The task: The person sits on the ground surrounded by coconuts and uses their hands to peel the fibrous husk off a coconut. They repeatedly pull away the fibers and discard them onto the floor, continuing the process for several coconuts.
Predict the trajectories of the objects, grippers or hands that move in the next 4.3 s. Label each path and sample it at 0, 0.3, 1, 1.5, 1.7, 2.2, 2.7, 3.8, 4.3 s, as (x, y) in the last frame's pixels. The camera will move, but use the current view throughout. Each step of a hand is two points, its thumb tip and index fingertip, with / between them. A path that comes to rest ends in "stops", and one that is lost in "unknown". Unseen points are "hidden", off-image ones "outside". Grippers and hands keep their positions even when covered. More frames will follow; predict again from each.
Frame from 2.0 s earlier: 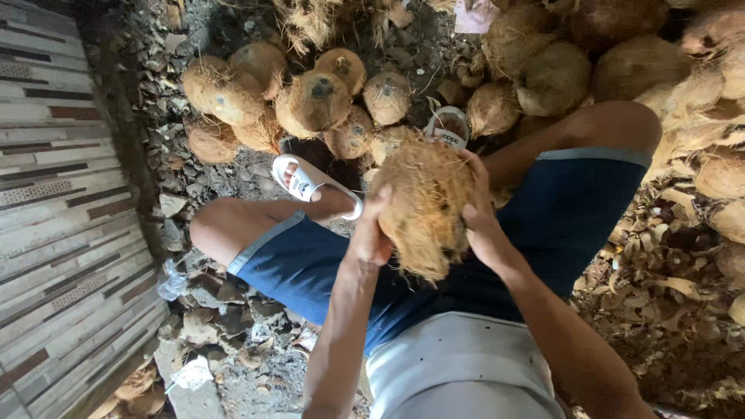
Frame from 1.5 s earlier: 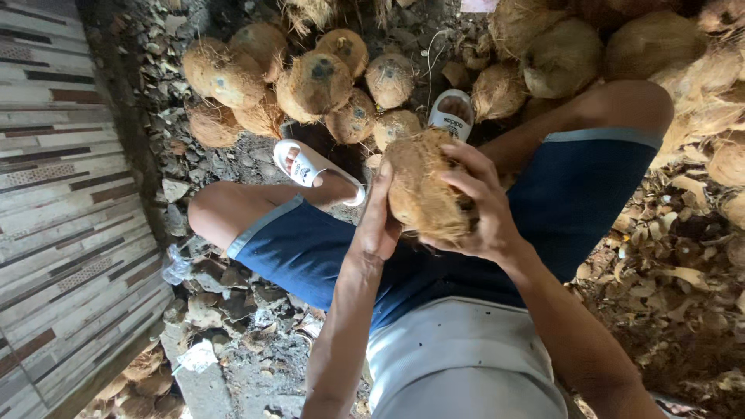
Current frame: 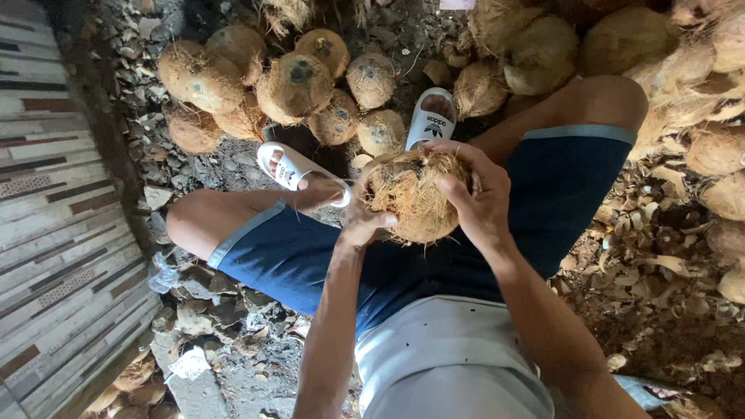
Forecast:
left hand: (401, 225)/(389, 159) (406, 225)/(371, 166) (406, 219)/(372, 168) (374, 216)/(404, 158) (406, 243)/(393, 155) (425, 234)/(374, 153) (427, 234)/(371, 158) (435, 235)/(381, 168) (426, 231)/(372, 164)
right hand: (444, 183)/(440, 151) (437, 168)/(432, 155) (438, 178)/(460, 164) (440, 182)/(438, 185) (459, 167)/(453, 175) (441, 180)/(442, 149) (435, 181)/(440, 169) (456, 152)/(449, 164) (429, 185)/(438, 164)

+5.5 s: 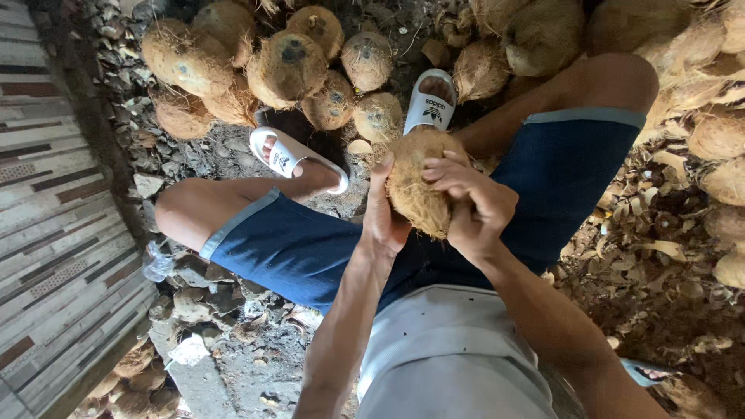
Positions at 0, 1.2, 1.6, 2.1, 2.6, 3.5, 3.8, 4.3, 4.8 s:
brown fibrous coconut: (427, 180) (424, 182) (425, 173) (425, 180) (427, 182) (422, 166) (417, 172) (406, 172) (405, 168)
tuft of husk fibers: hidden hidden hidden hidden hidden (465, 158) (468, 157) (496, 132) (472, 180)
left hand: (392, 146)/(418, 151) (392, 145)/(429, 159) (387, 140)/(417, 147) (401, 148)/(418, 154) (403, 150)/(421, 156) (387, 137)/(416, 143) (380, 140)/(413, 142) (375, 142)/(419, 138) (366, 143)/(418, 131)
right hand: (454, 183)/(433, 193) (448, 220)/(431, 200) (494, 161)/(465, 179) (440, 203)/(428, 189) (454, 175)/(436, 185) (454, 153)/(440, 159) (483, 154)/(468, 163) (504, 132)/(497, 140) (446, 178)/(433, 181)

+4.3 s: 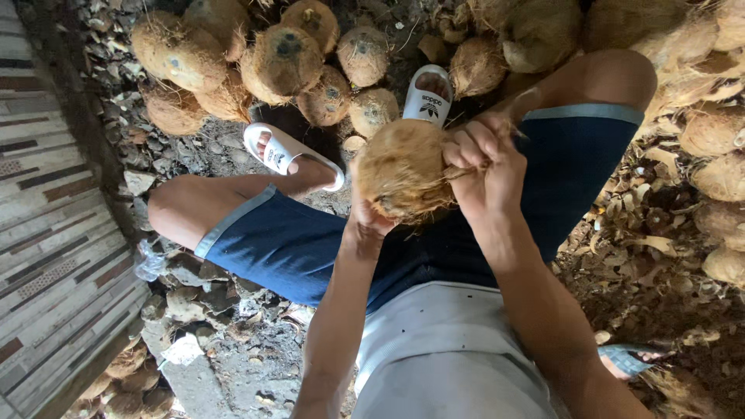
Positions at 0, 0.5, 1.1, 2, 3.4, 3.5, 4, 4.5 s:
brown fibrous coconut: (405, 170) (404, 166) (406, 173) (363, 174) (414, 250) (405, 224) (404, 153) (427, 166)
tuft of husk fibers: (495, 130) (471, 178) (506, 111) (433, 79) hidden hidden hidden hidden
left hand: (374, 140)/(417, 135) (365, 140)/(416, 128) (365, 146)/(421, 126) (376, 210)/(369, 169) (345, 199)/(343, 198) (362, 203)/(358, 198) (355, 122)/(363, 112) (456, 218)/(375, 139)
right hand: (503, 130)/(496, 138) (445, 176)/(432, 179) (497, 132)/(479, 136) (438, 98)/(437, 88) outside outside (441, 121)/(422, 115) (464, 136)/(451, 136)

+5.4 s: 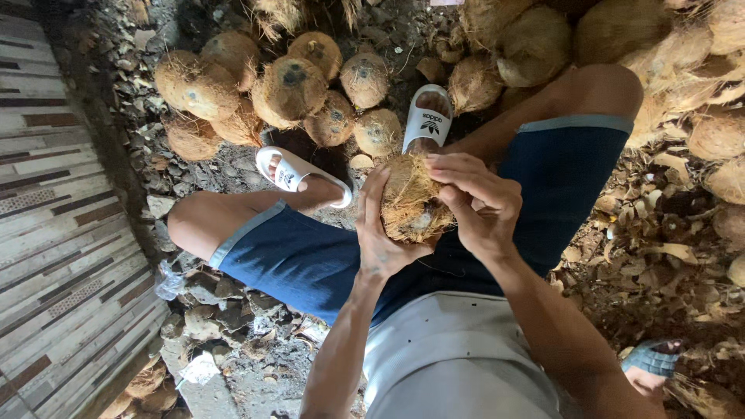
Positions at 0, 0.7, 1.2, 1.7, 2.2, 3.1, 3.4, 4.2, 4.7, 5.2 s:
tuft of husk fibers: hidden hidden hidden hidden hidden (483, 175) (494, 181) (450, 205) (489, 171) (455, 192)
left hand: (441, 244)/(385, 174) (427, 257)/(395, 177) (431, 254)/(398, 173) (428, 268)/(404, 177) (436, 258)/(413, 176) (407, 176)/(413, 174) (399, 175)/(406, 169) (401, 183)/(408, 179) (403, 168)/(402, 163) (398, 175)/(388, 165)
right hand: (438, 195)/(431, 180) (456, 221)/(431, 177) (461, 179)/(445, 192) (458, 208)/(436, 200) (484, 168)/(476, 192) (498, 178)/(479, 204) (491, 187)/(480, 207) (449, 210)/(433, 224) (486, 170)/(469, 197) (451, 188)/(432, 214)

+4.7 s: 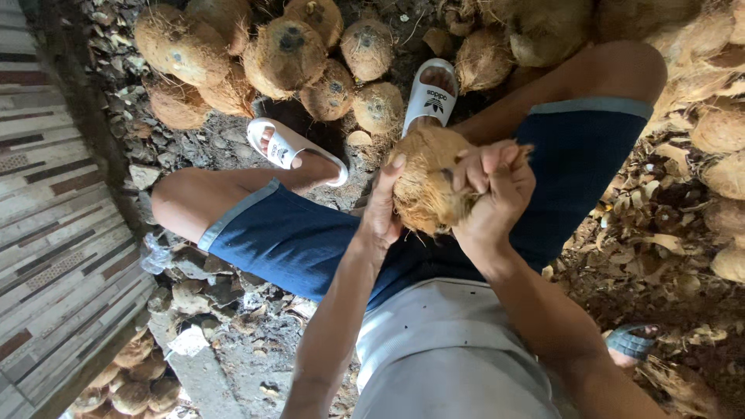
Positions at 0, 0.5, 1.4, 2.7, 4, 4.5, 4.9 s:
brown fibrous coconut: (432, 179) (426, 179) (423, 181) (413, 174) (392, 181) (427, 231) (430, 229)
tuft of husk fibers: (508, 157) (473, 179) (476, 133) (489, 137) (387, 13) outside outside
left hand: (415, 149)/(409, 143) (406, 155)/(393, 144) (397, 155)/(414, 157) (384, 148)/(395, 150) (357, 162)/(358, 164) (343, 199)/(347, 201) (339, 194)/(341, 196)
right hand: (503, 156)/(482, 184) (470, 175)/(444, 201) (485, 127)/(470, 166) (480, 125)/(482, 136) outside/(385, 5) outside outside

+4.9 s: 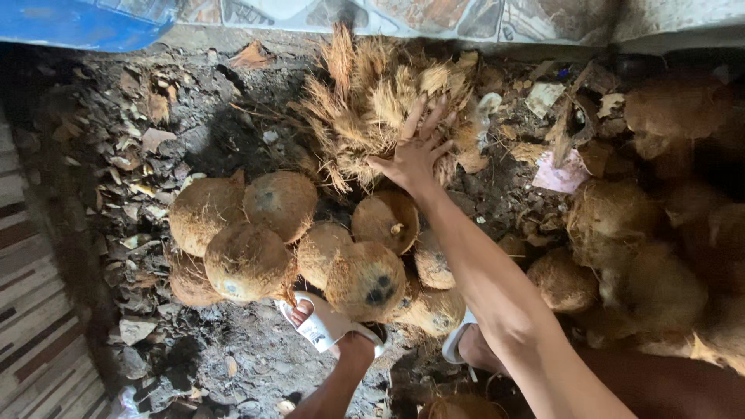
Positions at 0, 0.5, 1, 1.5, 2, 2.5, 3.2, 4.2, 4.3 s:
brown fibrous coconut: (460, 410) (454, 404) outside outside outside outside outside outside outside
left hand: (357, 339)/(359, 342) (366, 343)/(365, 351) outside/(451, 398) outside outside outside outside outside outside
right hand: (359, 163)/(428, 107) (413, 175)/(471, 103) outside/(478, 381) outside/(528, 405) outside outside outside outside outside

